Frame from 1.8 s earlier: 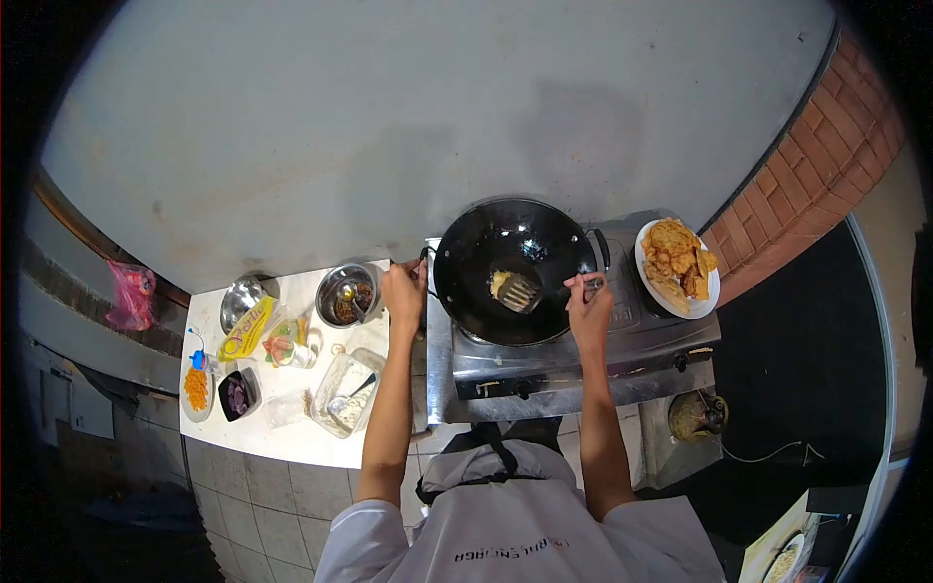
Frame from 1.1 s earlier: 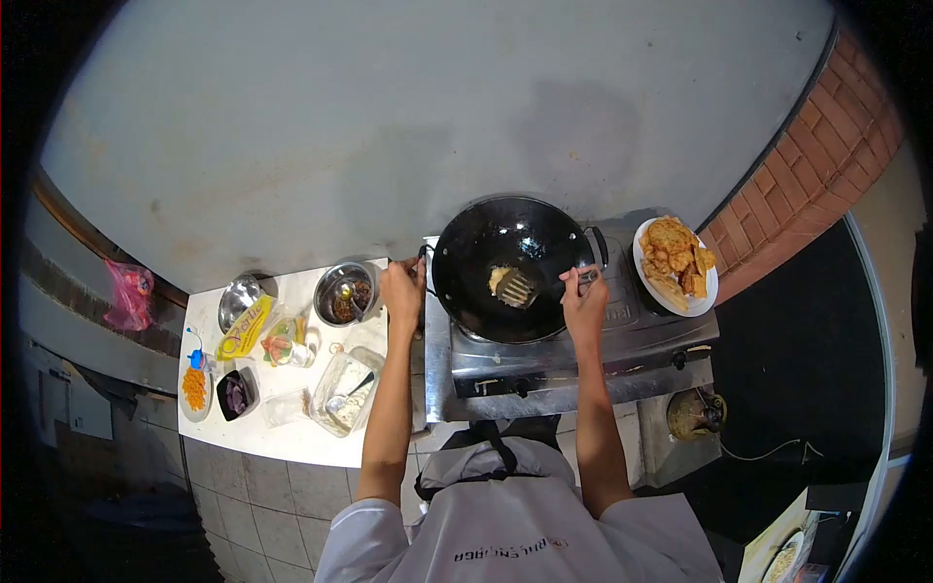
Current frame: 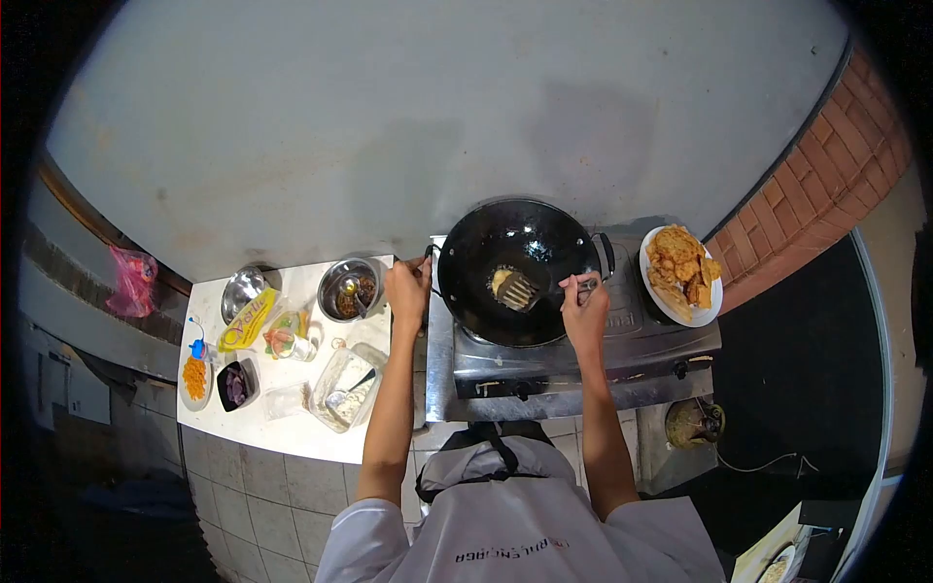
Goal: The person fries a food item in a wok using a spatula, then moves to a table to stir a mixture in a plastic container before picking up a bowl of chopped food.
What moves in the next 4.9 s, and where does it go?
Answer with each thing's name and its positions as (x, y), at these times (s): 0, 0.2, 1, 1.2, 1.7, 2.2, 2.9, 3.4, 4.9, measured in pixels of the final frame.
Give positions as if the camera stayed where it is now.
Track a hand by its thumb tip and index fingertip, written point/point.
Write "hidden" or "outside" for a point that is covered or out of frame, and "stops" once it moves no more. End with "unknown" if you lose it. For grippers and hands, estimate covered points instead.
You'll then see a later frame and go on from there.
slotted metal spatula: (542, 291) (543, 290) (568, 276) (580, 270) (567, 274) (554, 271) (536, 260) (554, 269) (552, 278)
right hand: (571, 278)/(572, 283) (569, 278)/(570, 283) (590, 269)/(590, 271) (592, 266)/(594, 267) (576, 261)/(582, 266) (567, 252)/(570, 256) (544, 243)/(551, 248) (566, 252)/(570, 254) (569, 262)/(576, 273)

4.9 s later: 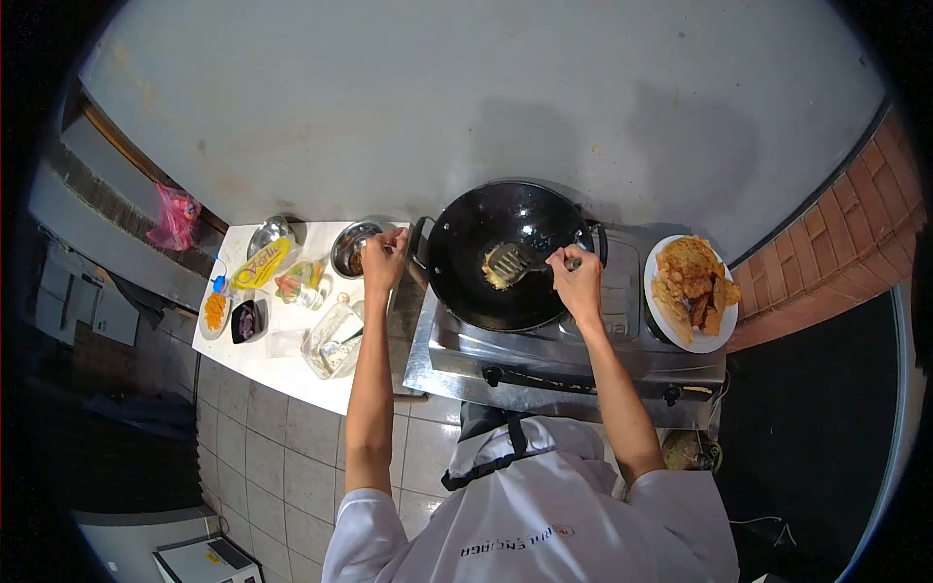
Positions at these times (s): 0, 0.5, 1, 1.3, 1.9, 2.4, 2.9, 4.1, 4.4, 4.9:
slotted metal spatula: (534, 265) (533, 269) (532, 268) (529, 268) (529, 269) (529, 268) (529, 270) (530, 270) (541, 259) (555, 252)
right hand: (555, 252)/(561, 265) (547, 255)/(560, 265) (544, 258)/(558, 268) (544, 259)/(556, 269) (543, 257)/(555, 267) (543, 259)/(555, 268) (542, 261)/(556, 270) (545, 258)/(556, 271) (571, 248)/(567, 265) (606, 244)/(595, 251)

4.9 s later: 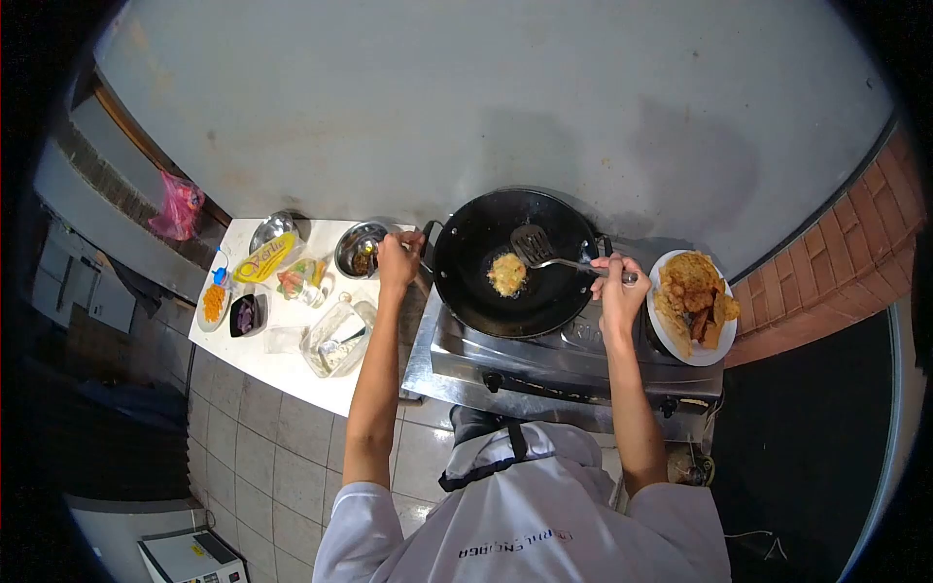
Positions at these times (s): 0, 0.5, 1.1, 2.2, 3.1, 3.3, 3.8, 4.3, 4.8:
slotted metal spatula: (563, 261) (542, 282) (535, 280) stops
right hand: (613, 255)/(601, 262) (579, 265)/(564, 279) (556, 269)/(554, 281) stops

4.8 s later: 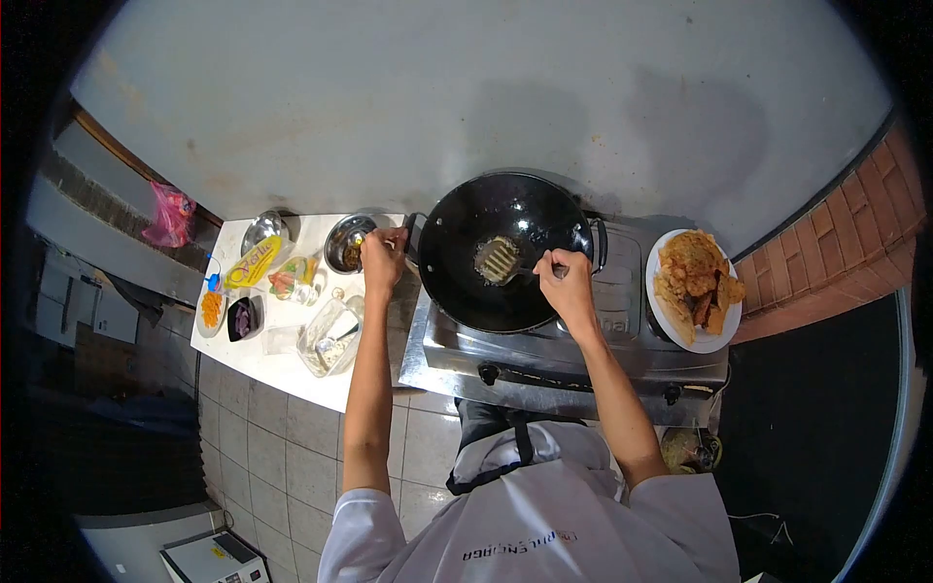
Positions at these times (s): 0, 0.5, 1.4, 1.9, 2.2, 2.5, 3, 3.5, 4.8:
slotted metal spatula: (525, 268) (525, 269) (522, 267) (517, 268) (515, 272) (514, 273) (516, 272) (516, 273) (546, 273)
right hand: (544, 255)/(546, 269) (544, 256)/(544, 267) (543, 254)/(543, 266) (539, 258)/(540, 270) (535, 261)/(536, 274) (537, 261)/(536, 276) (540, 260)/(539, 273) (538, 262)/(538, 276) (554, 248)/(565, 266)

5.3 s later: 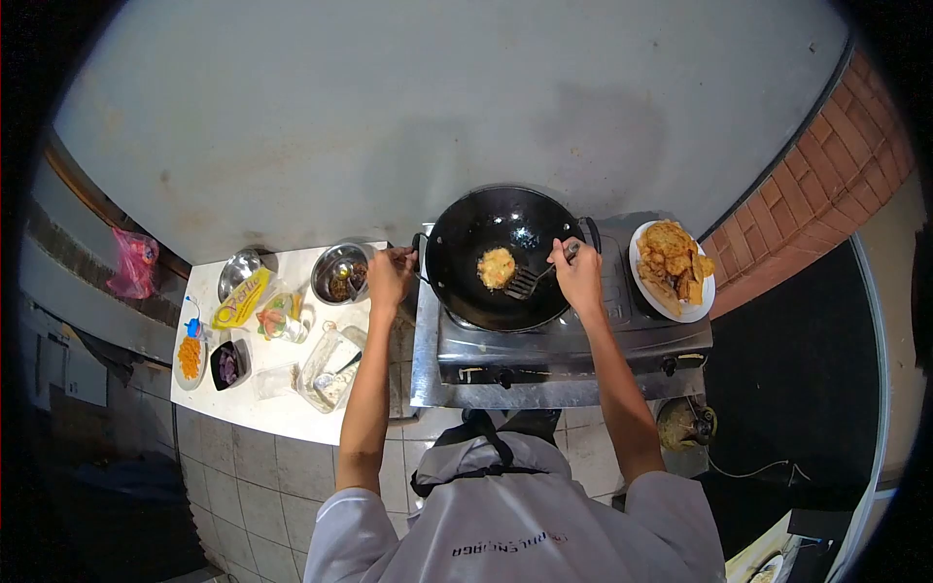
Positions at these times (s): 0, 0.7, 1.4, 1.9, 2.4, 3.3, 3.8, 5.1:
slotted metal spatula: (542, 273) (524, 248) (515, 240) (548, 256) (527, 263) stops
small golden fritter: (496, 268) (492, 258) (475, 254) (497, 268) stops
right hand: (555, 241)/(558, 258) (531, 218)/(541, 234) (524, 213)/(534, 230) (567, 231)/(566, 245) (550, 248)/(549, 265) (537, 254)/(546, 264) stops

